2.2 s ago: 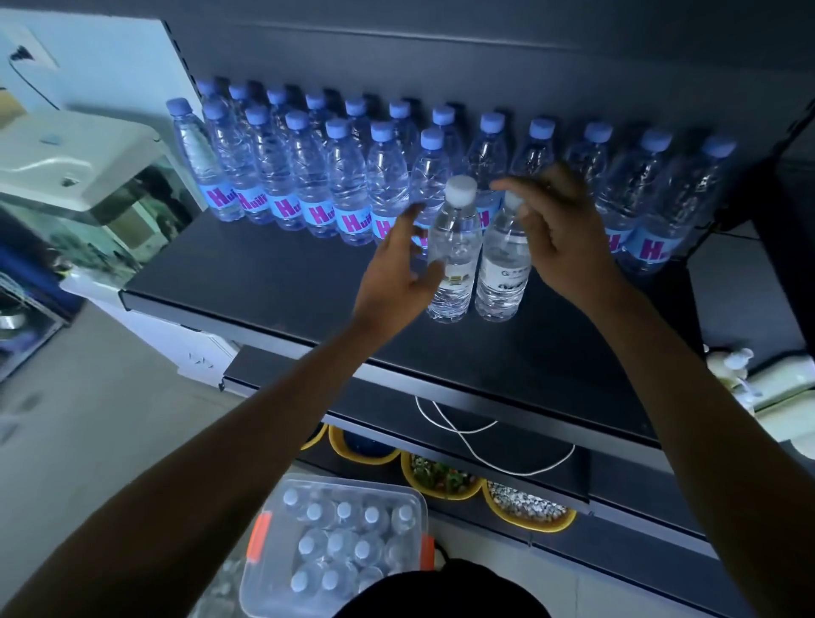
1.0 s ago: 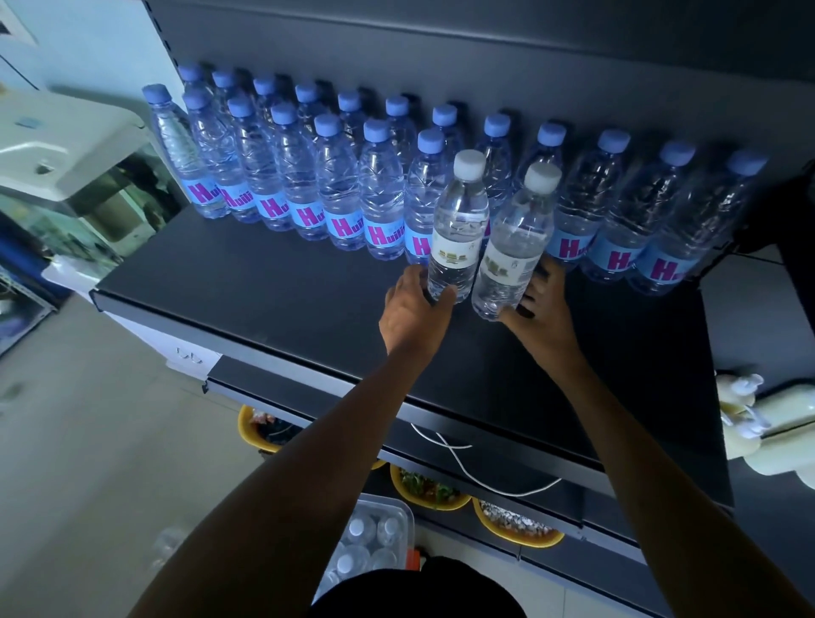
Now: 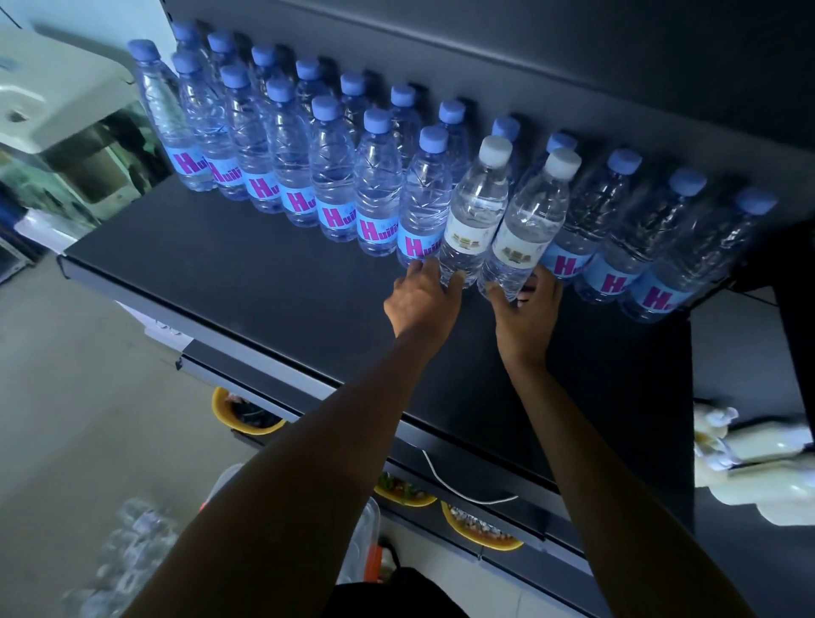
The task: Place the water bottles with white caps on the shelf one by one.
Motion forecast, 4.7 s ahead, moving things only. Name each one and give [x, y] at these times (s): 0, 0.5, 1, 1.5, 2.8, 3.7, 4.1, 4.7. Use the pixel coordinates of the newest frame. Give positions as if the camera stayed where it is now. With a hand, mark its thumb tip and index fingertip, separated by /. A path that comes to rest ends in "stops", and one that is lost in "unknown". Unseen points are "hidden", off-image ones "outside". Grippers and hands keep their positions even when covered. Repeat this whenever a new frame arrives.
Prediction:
white-capped water bottle: hidden hidden hidden hidden [153, 555] [378, 343] [476, 304] [500, 281]
white-capped water bottle: hidden hidden hidden hidden [174, 555] [471, 385] [554, 335] [565, 325]
left hand: [457, 272]/[435, 278] [426, 290]/[418, 276] [246, 430]/[245, 409] [226, 578]/[217, 554] [194, 493]/[188, 479] [419, 273]/[406, 273] [509, 263]/[505, 246] [501, 328]/[475, 289]
right hand: [487, 283]/[526, 264] [488, 294]/[539, 281] [322, 473]/[344, 447] [268, 595]/[280, 568] [213, 506]/[239, 498] [512, 297]/[532, 298] [583, 279]/[594, 251] [512, 362]/[571, 330]

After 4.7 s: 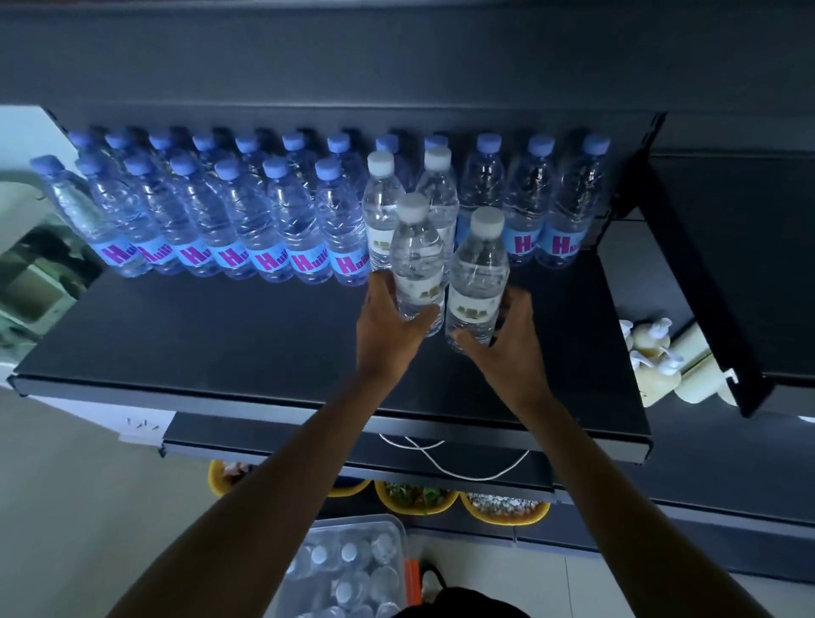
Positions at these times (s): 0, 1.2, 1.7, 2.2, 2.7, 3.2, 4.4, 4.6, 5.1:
white-capped water bottle: [418, 265] [480, 225] stops
white-capped water bottle: [478, 283] [529, 230] stops
white-capped water bottle: outside outside outside outside outside outside outside outside [313, 376]
white-capped water bottle: outside outside outside outside outside outside outside [199, 615] [433, 396]
left hand: [437, 306]/[405, 281] [468, 263]/[452, 285] [479, 261]/[446, 284] [425, 349]/[408, 343] [216, 560]/[199, 558] outside [183, 584]/[172, 570] [112, 545]/[106, 526] [295, 295]/[288, 281]
right hand: [454, 331]/[493, 289] [502, 281]/[541, 257] [500, 282]/[540, 258] [497, 330]/[534, 300] [328, 568]/[326, 529] outside [227, 602]/[248, 581] [202, 569]/[236, 545] [432, 287]/[457, 293]

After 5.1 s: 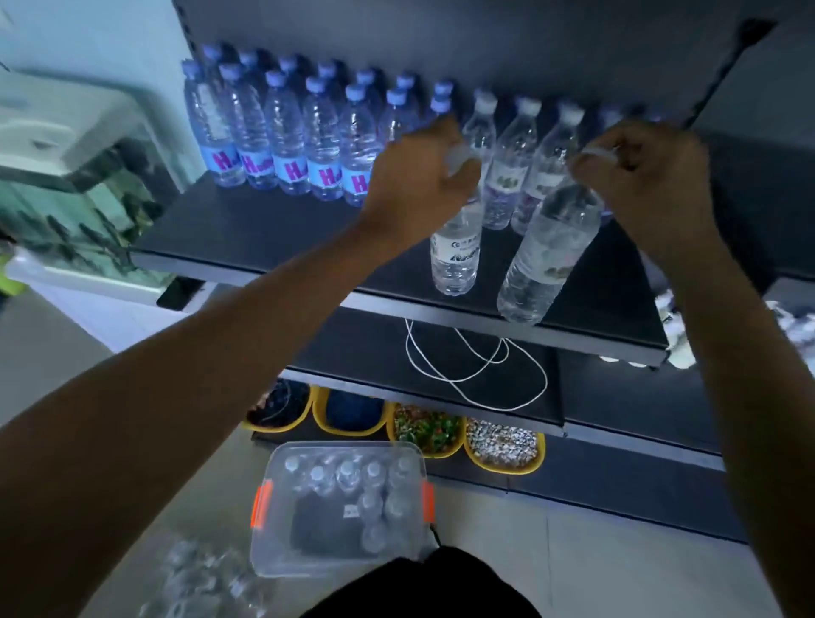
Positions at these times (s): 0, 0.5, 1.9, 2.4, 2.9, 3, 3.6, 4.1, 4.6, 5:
white-capped water bottle: [457, 232] [514, 228] [539, 201] [528, 212] [400, 213] [350, 204] [201, 167] [209, 151] stops
white-capped water bottle: [551, 248] [599, 229] [625, 186] [617, 188] stops
left hand: [468, 160]/[451, 158] [538, 182]/[522, 171] [558, 216]/[526, 180] [520, 218]/[509, 208] [403, 251]/[376, 232] [360, 246]/[339, 228] [210, 207]/[187, 188] [202, 197]/[186, 177] [207, 209]/[191, 206] [265, 343]/[249, 316]
right hand: [573, 159]/[582, 172] [620, 167]/[624, 176] [594, 235]/[629, 222] [509, 259]/[523, 233] [377, 276]/[398, 245] [339, 280]/[357, 249] [226, 242]/[229, 211] [211, 222]/[227, 182] [226, 224]/[235, 191] [323, 372]/[320, 342]

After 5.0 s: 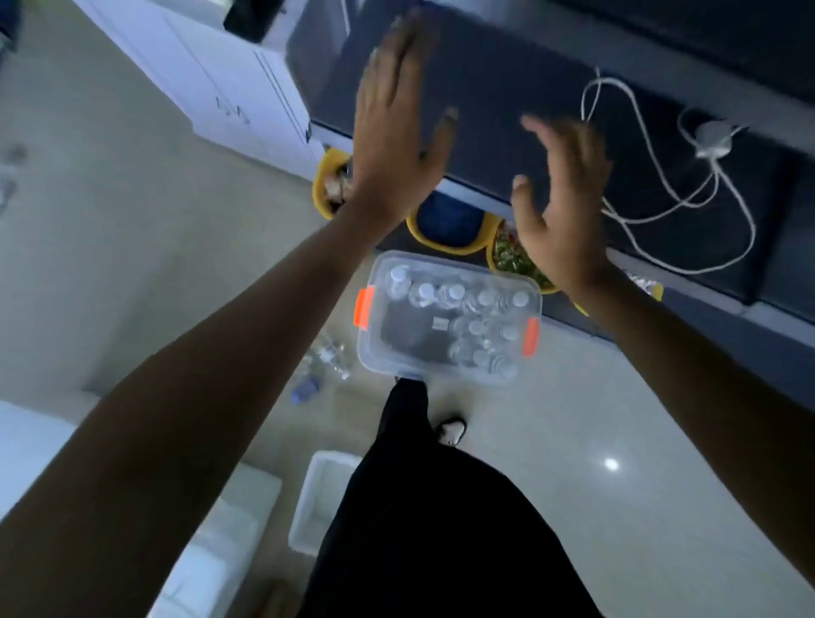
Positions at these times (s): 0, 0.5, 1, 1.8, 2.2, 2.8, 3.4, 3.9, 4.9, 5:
white-capped water bottle: [423, 294] [423, 294] [429, 291] [553, 252] outside outside outside outside outside outside
white-capped water bottle: [451, 296] [451, 296] [451, 295] [681, 247] outside outside outside outside outside outside
left hand: [442, 108]/[416, 46] [420, 303]/[407, 275] [421, 292]/[426, 276] [632, 197]/[615, 155] unknown
right hand: [526, 178]/[534, 124] [460, 310]/[465, 282] [461, 293]/[463, 281] [731, 179]/[755, 133] unknown

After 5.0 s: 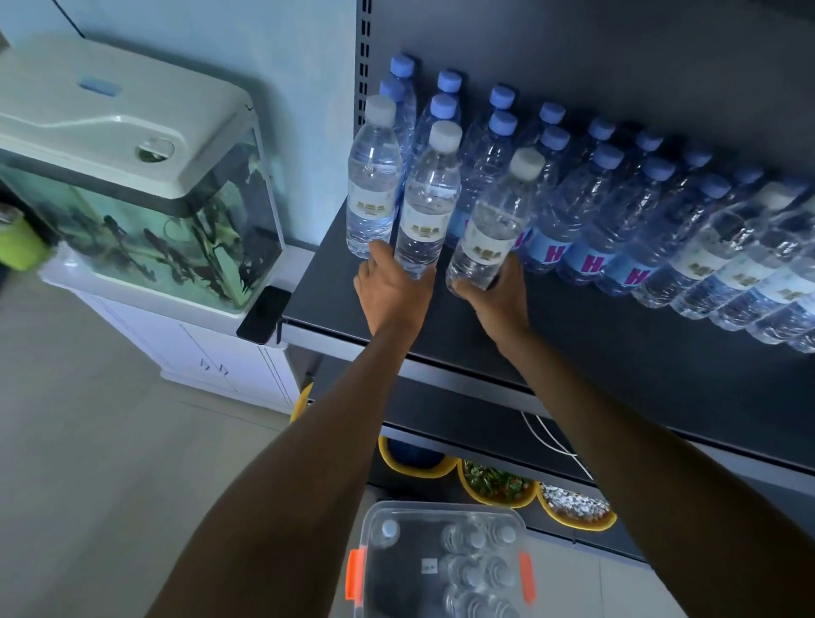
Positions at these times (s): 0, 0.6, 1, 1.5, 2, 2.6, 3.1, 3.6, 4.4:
white-capped water bottle: [428, 201] [422, 189] [413, 190] stops
white-capped water bottle: [494, 226] [473, 203] [465, 202] stops
white-capped water bottle: [461, 571] [461, 571] [461, 571] [461, 571] [461, 571] [477, 582] [567, 592] [577, 315] [550, 266]
white-capped water bottle: [497, 573] [497, 573] [497, 573] [497, 573] [497, 573] [508, 592] [634, 603] [651, 338] [608, 297]
left hand: [427, 265]/[394, 259] [406, 267]/[396, 261] [415, 275]/[395, 270] [465, 535]/[443, 509] [486, 599]/[467, 556] [488, 583]/[477, 561] [618, 552]/[582, 537] [644, 244]/[619, 237] [564, 223]/[566, 195]
right hand: [449, 282]/[482, 251] [435, 265]/[466, 255] [459, 305]/[490, 276] [547, 536]/[552, 517] [500, 594]/[514, 564] [507, 588]/[518, 576] [627, 541]/[663, 544] [671, 246]/[712, 259] [649, 242]/[618, 233]

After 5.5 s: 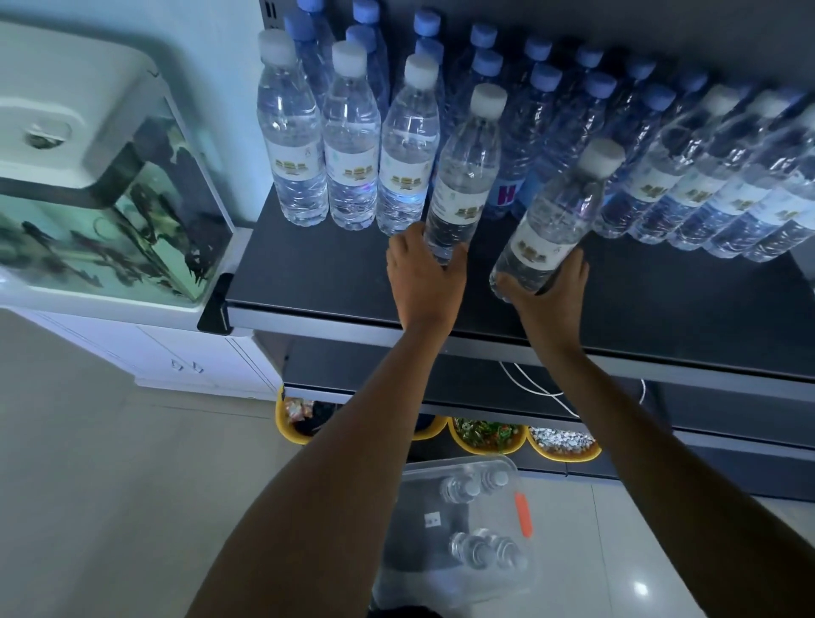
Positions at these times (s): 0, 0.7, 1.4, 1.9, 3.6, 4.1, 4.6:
white-capped water bottle: [463, 178] [467, 151] [504, 186] stops
white-capped water bottle: [554, 226] [522, 159] [657, 202] stops
white-capped water bottle: [460, 488] [460, 488] [460, 488] [460, 488] [525, 485] [536, 255] [546, 237]
white-capped water bottle: [493, 479] [493, 479] [493, 479] [493, 479] hidden [640, 266] [623, 257]
left hand: [459, 247]/[429, 236] [448, 254]/[430, 235] [457, 268]/[441, 263] [444, 507]/[431, 503] [546, 480]/[521, 462] [550, 250]/[541, 231] [548, 234]/[548, 204]
right hand: [496, 279]/[544, 243] [483, 247]/[504, 214] [508, 290]/[531, 249] [525, 503]/[520, 482] unknown

